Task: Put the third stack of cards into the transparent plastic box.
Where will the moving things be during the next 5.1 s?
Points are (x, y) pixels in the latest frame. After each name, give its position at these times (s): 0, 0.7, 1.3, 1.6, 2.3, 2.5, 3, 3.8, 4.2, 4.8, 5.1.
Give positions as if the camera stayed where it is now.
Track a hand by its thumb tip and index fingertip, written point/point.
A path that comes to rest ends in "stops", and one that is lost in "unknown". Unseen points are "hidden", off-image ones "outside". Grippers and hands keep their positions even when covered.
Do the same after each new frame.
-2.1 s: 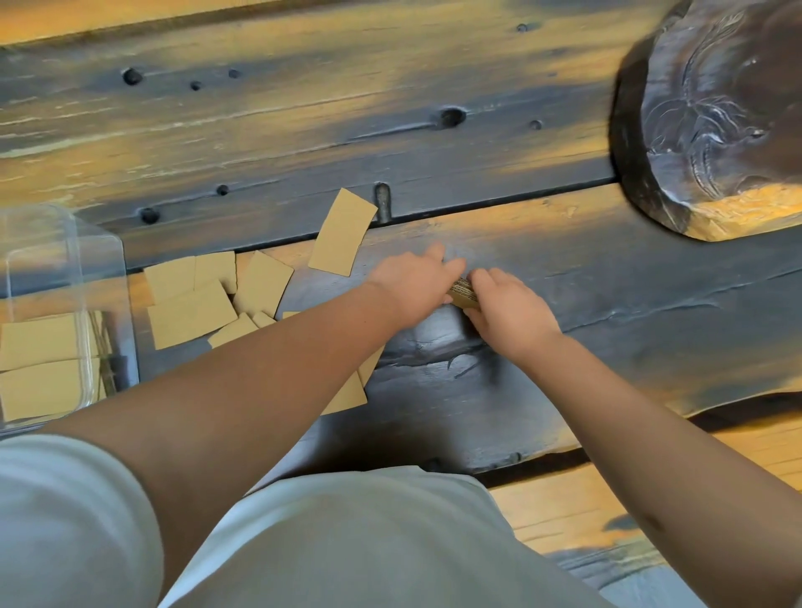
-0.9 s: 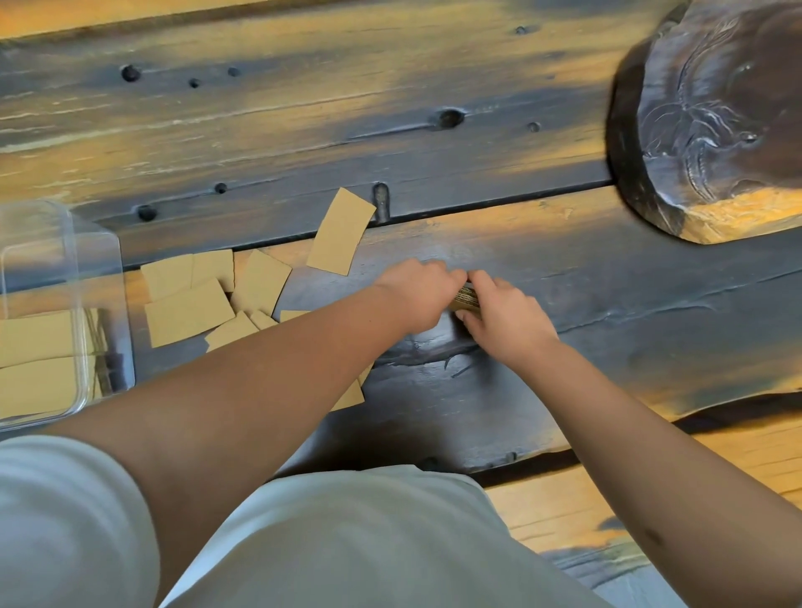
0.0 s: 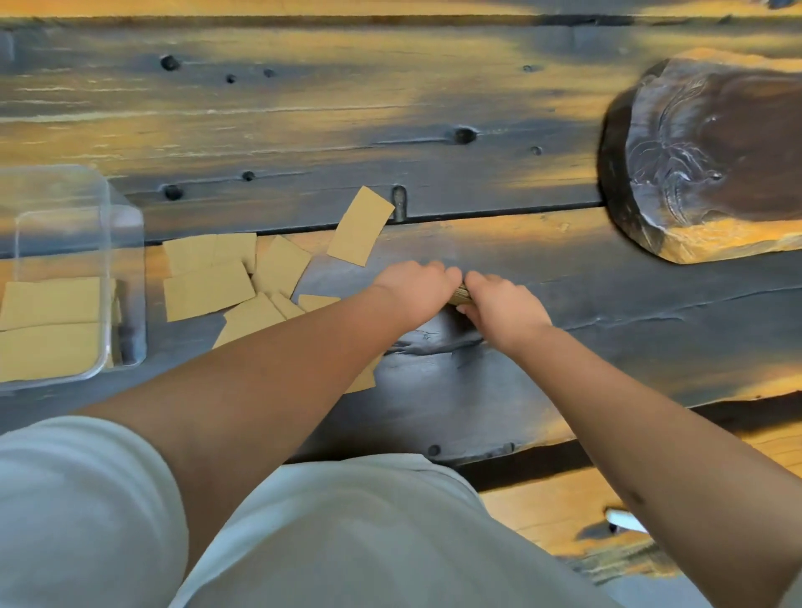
stack of tan cards: (460, 296) (90, 264) outside (24, 290) (24, 302) (28, 305) (32, 304) (44, 300) (35, 299) (40, 298) (30, 297)
left hand: (418, 289)/(438, 277) (71, 270)/(73, 245) outside (25, 407)/(38, 375) (48, 399)/(52, 366) (47, 399)/(55, 365) (47, 396)/(51, 367) (16, 317)/(23, 284) (33, 327)/(22, 285) (20, 321)/(14, 282) (20, 325)/(9, 279)
right hand: (462, 305)/(473, 293) (111, 287)/(115, 244) (23, 254)/(39, 231) (38, 278)/(57, 251) (68, 293)/(81, 283) (65, 287)/(86, 282) (60, 288)/(83, 271) (72, 318)/(70, 279) (80, 308)/(57, 280) (73, 317)/(70, 277) (64, 318)/(65, 276)

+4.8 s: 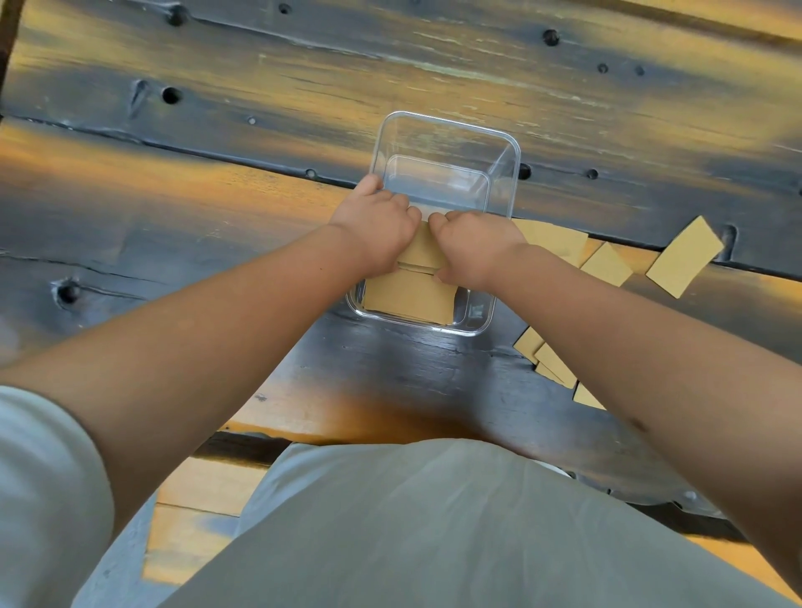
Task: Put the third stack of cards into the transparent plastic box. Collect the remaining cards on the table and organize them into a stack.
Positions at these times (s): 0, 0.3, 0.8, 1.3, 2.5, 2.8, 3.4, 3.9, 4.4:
stack of tan cards: (424, 246) (424, 244) (442, 181) (417, 199) (428, 205) stops
stack of tan cards: (586, 395) (586, 395) (586, 395) (586, 395) (586, 395) (710, 392) (720, 404) (727, 407) (743, 390)
left hand: (393, 259)/(397, 222) (401, 265)/(400, 220) (414, 204)/(425, 144) (428, 287)/(422, 260) (558, 362)/(561, 303) (626, 433)/(640, 372) (629, 423)/(636, 368) (645, 451)/(663, 362) (636, 429)/(650, 344)
right hand: (436, 270)/(445, 233) (438, 270)/(449, 233) (464, 204)/(467, 162) (457, 227)/(447, 184) (637, 302)/(674, 243) (661, 315)/(699, 248) (679, 375)/(674, 335) (676, 437)/(678, 354) (680, 402)/(679, 302)

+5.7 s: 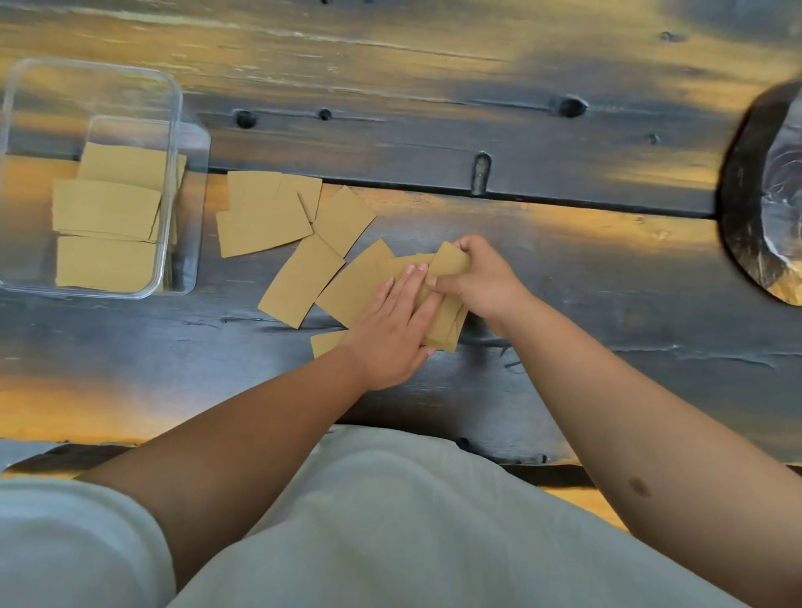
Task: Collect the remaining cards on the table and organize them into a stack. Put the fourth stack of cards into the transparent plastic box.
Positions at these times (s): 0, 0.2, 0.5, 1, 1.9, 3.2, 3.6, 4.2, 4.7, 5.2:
stack of tan cards: (440, 297) (434, 301) (430, 313) (424, 313) (451, 259) (456, 255) (469, 274) (461, 276) (456, 270) (136, 187)
left hand: (429, 346)/(434, 282) (426, 356)/(431, 277) (433, 361)/(434, 284) (435, 366)/(434, 287) (442, 275)/(438, 229) (440, 259)/(444, 247) (444, 267)/(439, 255) (439, 270)/(427, 257) (414, 271)/(425, 254) (83, 189)/(36, 169)
right hand: (428, 281)/(443, 257) (419, 280)/(426, 259) (434, 283)/(433, 265) (404, 327)/(396, 296) (454, 282)/(469, 241) (440, 250)/(452, 223) (509, 266)/(506, 249) (476, 284)/(490, 275) (455, 282)/(464, 266) (108, 189)/(118, 168)

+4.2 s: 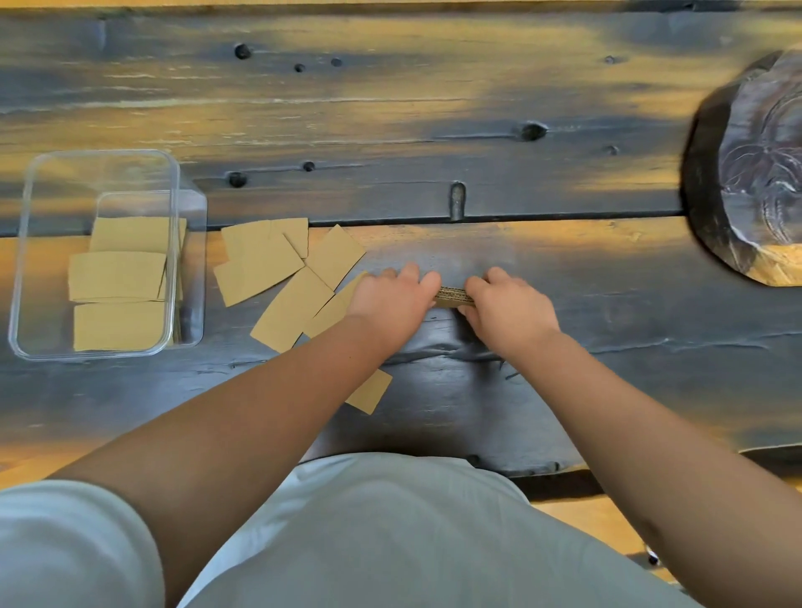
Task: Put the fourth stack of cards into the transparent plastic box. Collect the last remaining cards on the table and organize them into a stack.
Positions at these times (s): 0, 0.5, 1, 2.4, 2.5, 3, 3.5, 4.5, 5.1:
stack of tan cards: (451, 297) (450, 291) (171, 248) (137, 266) (137, 266) (109, 265) (116, 265) stops
stack of tan cards: (288, 272) (288, 272) (288, 272) (288, 272) (288, 272) (288, 272) (324, 294) (358, 306) (371, 304)
left hand: (428, 294)/(416, 283) (405, 298)/(413, 282) (98, 262)/(58, 251) (98, 369)/(86, 284) (98, 367)/(94, 292) (101, 372)/(91, 293) (250, 388)/(244, 298) (363, 358)/(330, 275) (353, 334)/(320, 255)
right hand: (466, 303)/(477, 293) (444, 304)/(451, 288) (121, 260)/(129, 240) (76, 267)/(136, 254) (66, 271)/(135, 269) (49, 282)/(77, 291) (315, 342)/(361, 290) (389, 362)/(371, 274) (411, 357)/(386, 283)

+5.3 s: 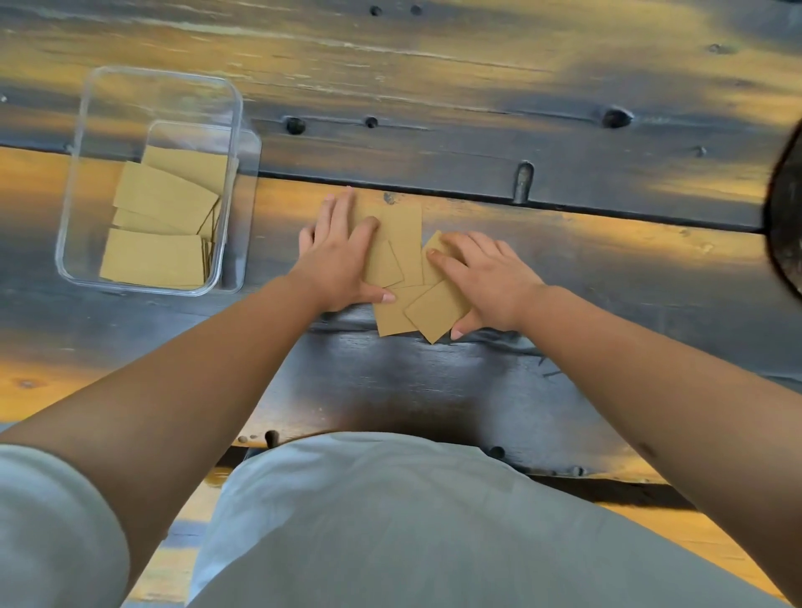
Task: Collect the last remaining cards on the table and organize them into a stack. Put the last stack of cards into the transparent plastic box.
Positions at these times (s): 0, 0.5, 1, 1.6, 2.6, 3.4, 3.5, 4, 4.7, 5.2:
stack of tan cards: (409, 276) (391, 278) (406, 288) (403, 282) (469, 298) (439, 291) (440, 290) (423, 292) (426, 284) (337, 229)
left hand: (395, 295)/(373, 221) (371, 266)/(349, 222) (401, 292)/(375, 256) (401, 277)/(370, 247) (452, 317)/(459, 267) (386, 299)/(415, 277) (385, 296)/(415, 271) (403, 302)/(398, 271) (411, 284)/(401, 265) (312, 235)/(305, 209)
right hand: (451, 337)/(436, 250) (451, 336)/(445, 269) (451, 336)/(445, 270) (450, 336)/(449, 273) (464, 320)/(470, 285) (453, 298)/(467, 284) (441, 311)/(454, 281) (439, 299)/(455, 288) (431, 295)/(451, 283) (330, 251)/(340, 223)

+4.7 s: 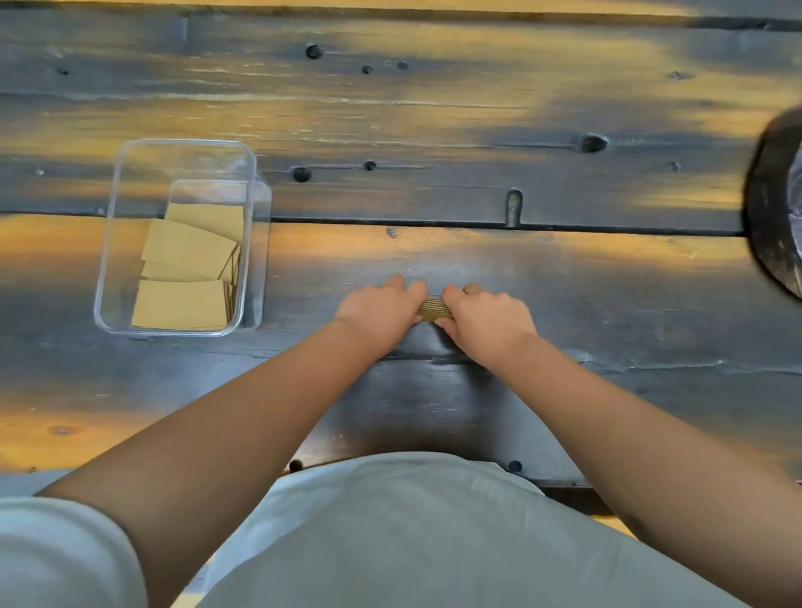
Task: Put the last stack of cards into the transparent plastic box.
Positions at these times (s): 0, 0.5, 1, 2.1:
stack of tan cards: (189, 249) (189, 249) (201, 250) (229, 260)
stack of tan cards: (434, 308) (345, 266) (179, 159) (194, 209)
left hand: (420, 310)/(408, 293) (328, 273)/(320, 249) (126, 226)/(143, 211) (174, 247)/(165, 257)
right hand: (439, 319)/(456, 306) (345, 285)/(352, 259) (200, 162)/(219, 151) (198, 203)/(230, 203)

